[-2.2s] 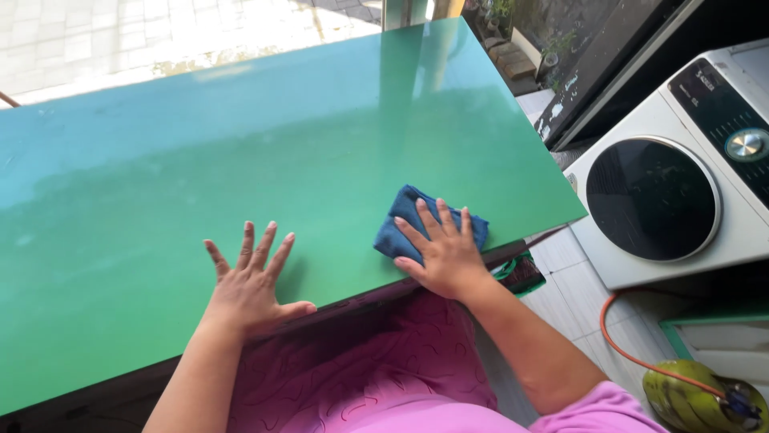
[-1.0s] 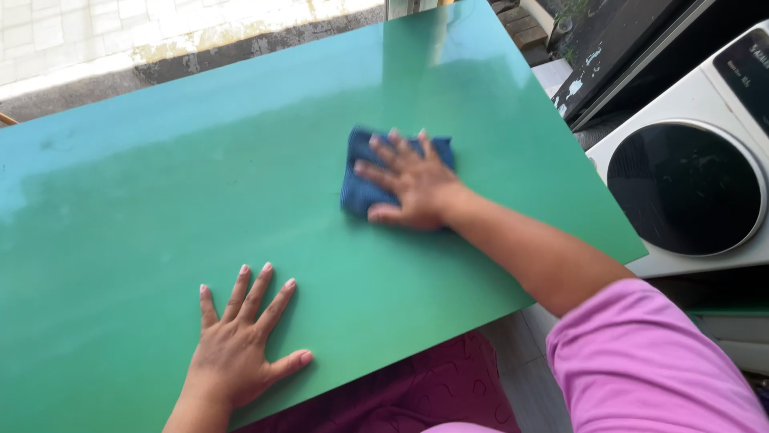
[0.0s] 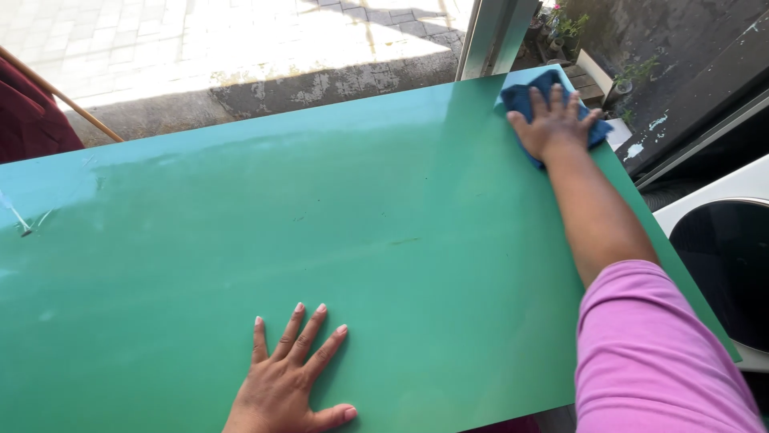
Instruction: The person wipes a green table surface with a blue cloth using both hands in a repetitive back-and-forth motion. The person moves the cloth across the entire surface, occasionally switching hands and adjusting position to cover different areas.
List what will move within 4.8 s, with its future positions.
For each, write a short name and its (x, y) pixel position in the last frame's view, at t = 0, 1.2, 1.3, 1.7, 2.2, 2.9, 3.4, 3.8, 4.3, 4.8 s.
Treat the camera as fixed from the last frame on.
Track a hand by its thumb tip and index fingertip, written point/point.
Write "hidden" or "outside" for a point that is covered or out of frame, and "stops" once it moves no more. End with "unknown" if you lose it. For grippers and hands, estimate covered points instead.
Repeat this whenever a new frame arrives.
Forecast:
blue cloth: (550, 114) (456, 187) (507, 176) (465, 293) (410, 368) (406, 376) (348, 400) (400, 335) (418, 311) (465, 307)
left hand: (356, 414)/(343, 328) (359, 415)/(341, 339) (358, 419)/(346, 331) (355, 416)/(338, 333) (242, 427)/(227, 379) outside/(132, 417) outside/(134, 412) (170, 431)/(145, 411) (167, 429)/(147, 410) outside/(113, 427)
right hand: (509, 109)/(535, 86) (415, 202)/(422, 163) (461, 180)/(482, 149) (427, 326)/(429, 274) (365, 419)/(376, 355) (363, 429)/(368, 363) outside/(299, 406) (347, 370)/(363, 313) (360, 338)/(389, 285) (405, 329)/(436, 279)

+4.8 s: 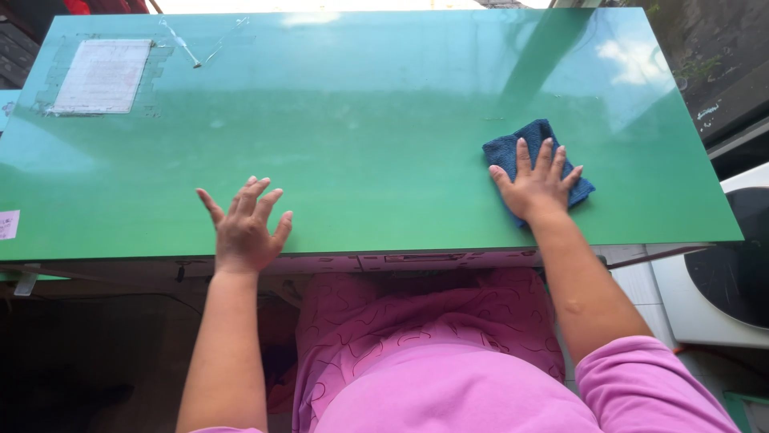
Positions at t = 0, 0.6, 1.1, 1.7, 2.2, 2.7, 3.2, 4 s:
blue cloth: (537, 171) (461, 146) (420, 128) (365, 131) (322, 208) (288, 208) (278, 226) (225, 164)
left hand: (286, 214)/(280, 194) (258, 202)/(233, 178) (257, 202)/(232, 176) (253, 200)/(232, 176) (252, 199)/(230, 174) (337, 209)/(321, 170) (315, 218)/(318, 196) (265, 150)/(253, 127)
right hand: (493, 170)/(520, 143) (420, 153)/(437, 120) (383, 146)/(392, 112) (332, 147)/(337, 117) (413, 170)/(418, 146) (418, 179)/(427, 152) (414, 176)/(427, 154) (406, 167)/(413, 143)

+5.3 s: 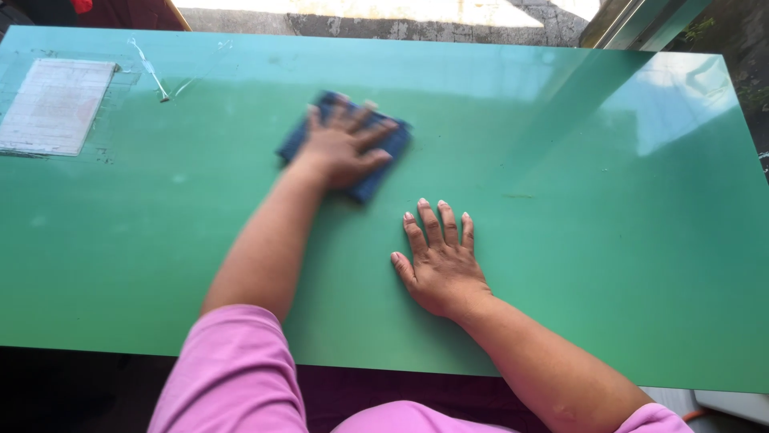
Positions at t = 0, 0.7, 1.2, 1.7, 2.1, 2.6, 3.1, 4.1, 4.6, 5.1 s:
blue cloth: (345, 147) (377, 76) (259, 203) (301, 260) (191, 260) (191, 289) (359, 308) (583, 333) (591, 320) (607, 322)
left hand: (389, 154)/(395, 125) (422, 69)/(416, 43) (304, 207)/(309, 175) (351, 268)/(353, 230) (232, 249)/(226, 219) (233, 280)/(226, 246) (273, 309)/(267, 283) (326, 333)/(306, 270) unknown
right hand: (394, 258)/(409, 222) (395, 257)/(408, 216) (391, 254)/(406, 220) (389, 257)/(403, 220) (389, 257)/(402, 219) (387, 255)/(400, 220) (300, 359)/(296, 308) (546, 343)/(564, 288) (552, 348)/(562, 292) (571, 346)/(579, 289)

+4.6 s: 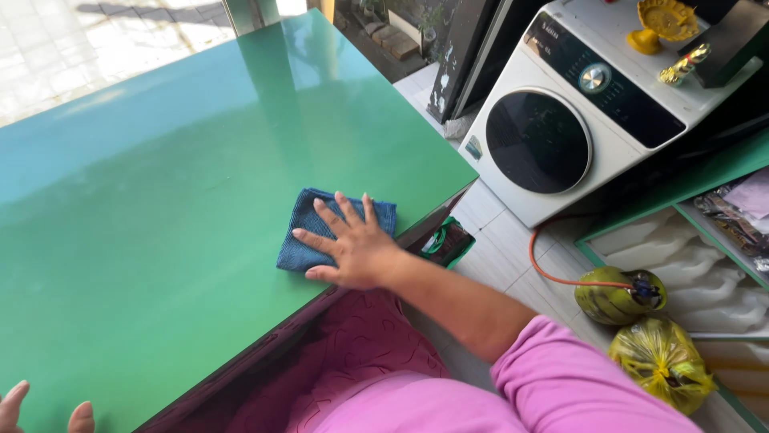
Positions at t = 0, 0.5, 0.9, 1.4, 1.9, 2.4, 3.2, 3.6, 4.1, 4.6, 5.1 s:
blue cloth: (335, 232) (346, 225) (347, 211) (393, 202) (414, 193) (426, 193) (342, 245) (420, 179) (419, 205) (380, 221) (387, 230)
right hand: (311, 271)/(299, 227) (321, 259)/(310, 217) (315, 235)/(317, 193) (355, 218)/(367, 176) (374, 206)/(390, 170) (389, 195)/(397, 167) (321, 263)/(309, 224) (376, 183)/(395, 152) (384, 209)/(400, 177) (347, 236)/(354, 197) (362, 241)/(364, 206)

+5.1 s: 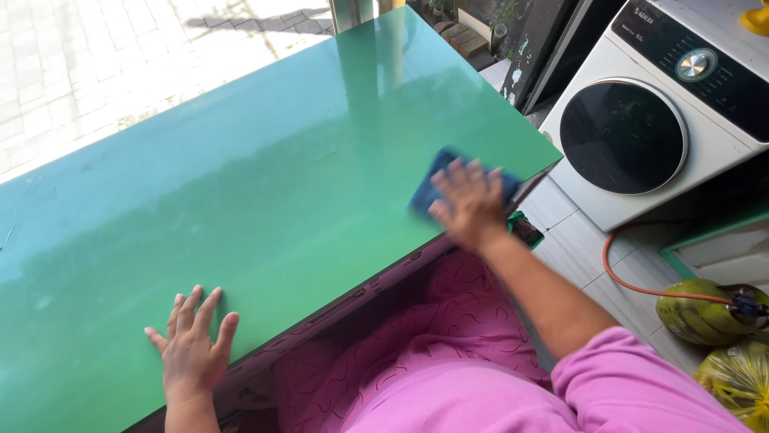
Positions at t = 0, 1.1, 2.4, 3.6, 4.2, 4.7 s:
blue cloth: (463, 194) (393, 205) (395, 89) (377, 117) (371, 209) (349, 230)
left hand: (235, 314)/(220, 292) (231, 262)/(199, 237) (231, 275)/(198, 241) (234, 263)/(202, 235) stops
right hand: (439, 203)/(442, 171) (379, 227)/(364, 190) (369, 105)/(367, 80) (352, 137)/(348, 109) (347, 233)/(337, 201) (328, 258)/(323, 220)

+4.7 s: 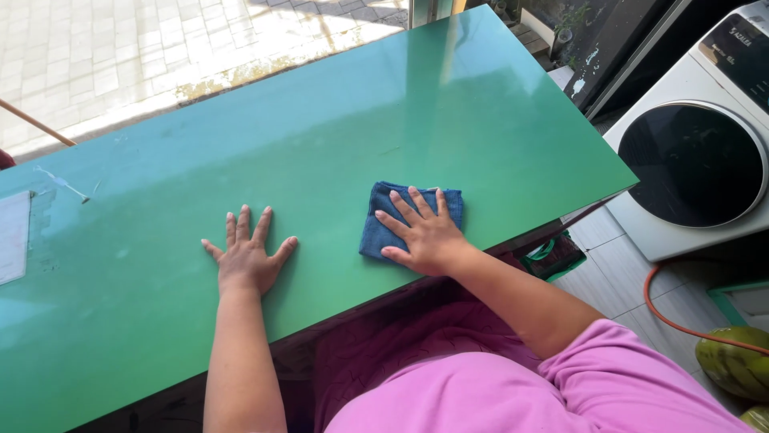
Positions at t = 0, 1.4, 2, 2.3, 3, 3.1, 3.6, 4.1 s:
blue cloth: (410, 224) (357, 252) (470, 183) (444, 220) (466, 208) (486, 188) (446, 218) (499, 172)
left hand: (296, 238)/(270, 212) (249, 311)/(212, 286) (329, 290)/(302, 257) (324, 288)/(300, 259) (292, 320)/(284, 303) (287, 329)/(279, 311) (261, 315)/(259, 292) (281, 278)/(284, 250)
right hand: (387, 248)/(385, 210) (338, 282)/(339, 235) (438, 196)/(459, 165) (422, 237)/(424, 198) (437, 228)/(443, 190) (450, 202)/(466, 169) (412, 237)/(425, 198) (455, 186)/(473, 153)

